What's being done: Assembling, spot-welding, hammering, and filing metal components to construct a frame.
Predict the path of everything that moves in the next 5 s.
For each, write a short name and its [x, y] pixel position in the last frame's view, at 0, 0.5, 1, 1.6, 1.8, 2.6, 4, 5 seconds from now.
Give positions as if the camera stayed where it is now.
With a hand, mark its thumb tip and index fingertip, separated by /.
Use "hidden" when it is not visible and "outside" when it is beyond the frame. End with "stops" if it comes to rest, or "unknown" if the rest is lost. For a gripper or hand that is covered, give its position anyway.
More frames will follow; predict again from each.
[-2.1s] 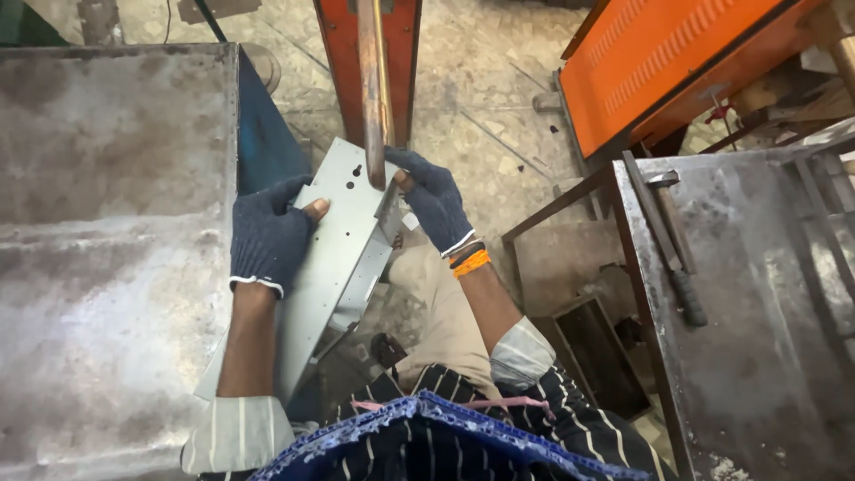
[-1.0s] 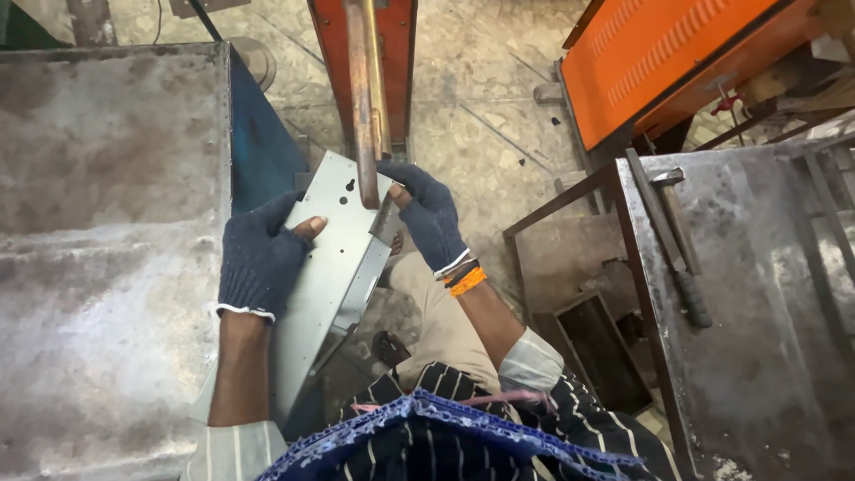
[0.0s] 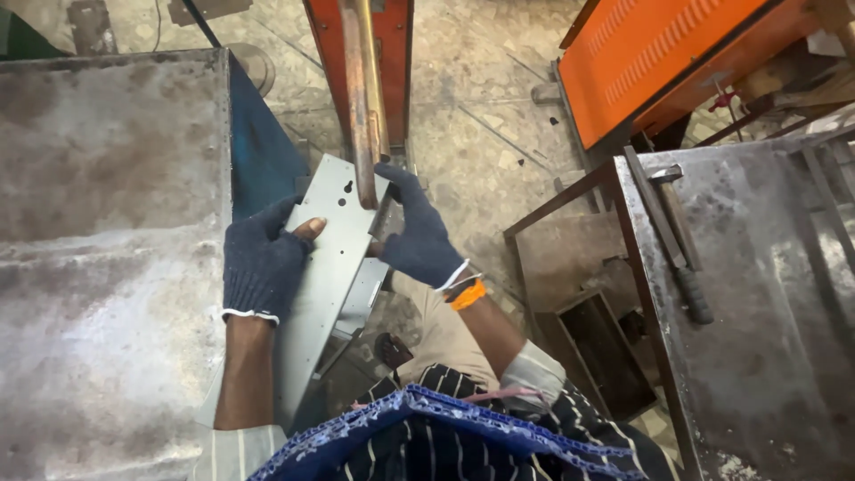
light grey sheet-metal frame: [325, 283] [323, 280] [325, 283] [324, 280] [322, 281] [335, 321] [499, 289] [506, 248]
hammer with wooden handle: [676, 212] [676, 212] [676, 212] [676, 212] [676, 212] [676, 212] [719, 205] [640, 258]
left hand: [318, 225]/[300, 200] [315, 223]/[301, 194] [316, 224]/[301, 196] [316, 221]/[302, 195] [316, 221]/[301, 194] [335, 259]/[319, 231] [517, 209]/[502, 217] [504, 174]/[487, 180]
right hand: [354, 237]/[376, 169] [351, 226]/[381, 171] [350, 227]/[379, 172] [351, 225]/[380, 171] [350, 224]/[379, 170] [373, 260]/[398, 208] [641, 213]/[654, 198] [625, 233]/[600, 232]

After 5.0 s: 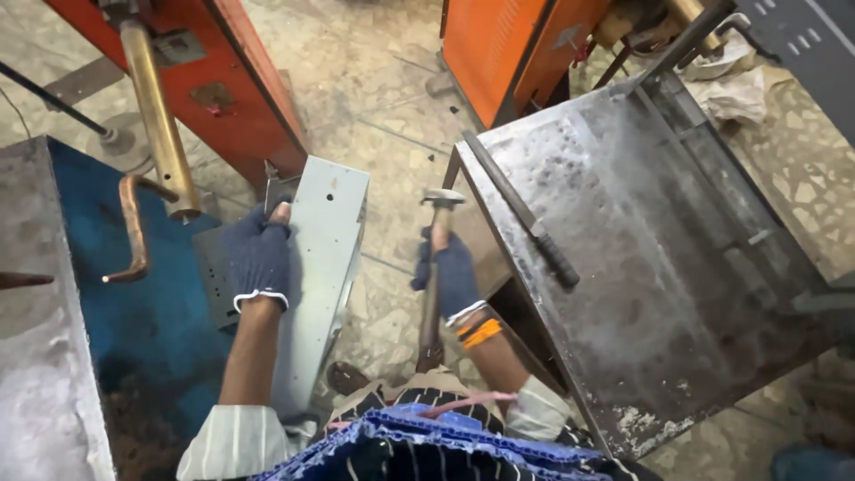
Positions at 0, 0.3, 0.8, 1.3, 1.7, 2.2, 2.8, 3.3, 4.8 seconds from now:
light grey sheet-metal frame: [318, 281] [315, 293] [320, 304] [318, 306] [313, 307] [308, 313] [303, 308] [302, 311] [229, 371]
hammer with wooden handle: [437, 261] [372, 277] [375, 280] [395, 278] [356, 283] [376, 277] [376, 267] [367, 257] [499, 186]
left hand: [286, 210]/[280, 217] [280, 218]/[278, 198] [283, 228]/[284, 209] [277, 229]/[279, 224] [266, 232]/[270, 220] [259, 241]/[258, 224] [252, 237]/[254, 223] [257, 239]/[259, 224] [195, 290]/[200, 296]
right hand: [438, 233]/[423, 235] [382, 247]/[370, 254] [388, 255]/[380, 268] [398, 254]/[385, 266] [379, 255]/[366, 262] [382, 250]/[373, 260] [379, 236]/[370, 245] [378, 220]/[361, 230] [495, 204]/[509, 186]

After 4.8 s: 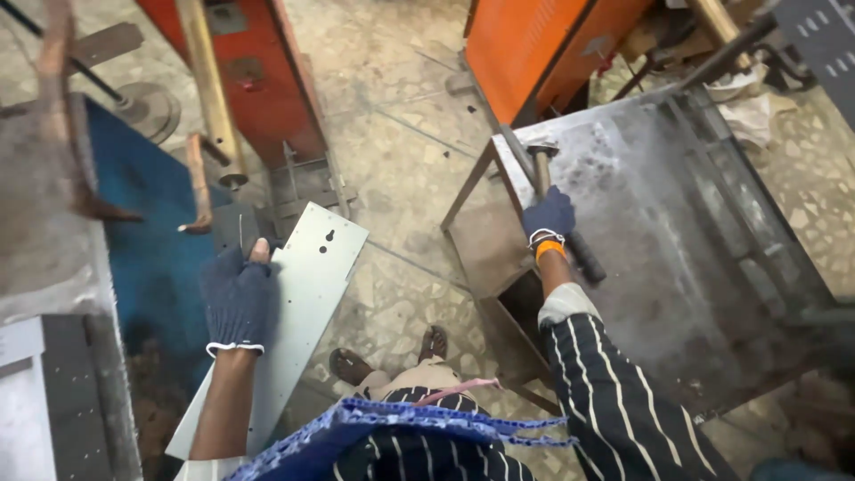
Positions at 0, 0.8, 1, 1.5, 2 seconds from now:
light grey sheet-metal frame: [287, 327] [163, 357] [148, 329] [142, 306] [138, 300]
hammer with wooden handle: [544, 184] [508, 198] stops
left hand: [266, 244]/[265, 253] [86, 270]/[104, 287] [81, 239]/[89, 251] [114, 213]/[122, 211] [115, 208]/[123, 211]
right hand: [531, 204]/[546, 188] [198, 328]/[222, 213] [183, 294]/[206, 189] [189, 278]/[222, 185] [182, 279]/[222, 186]

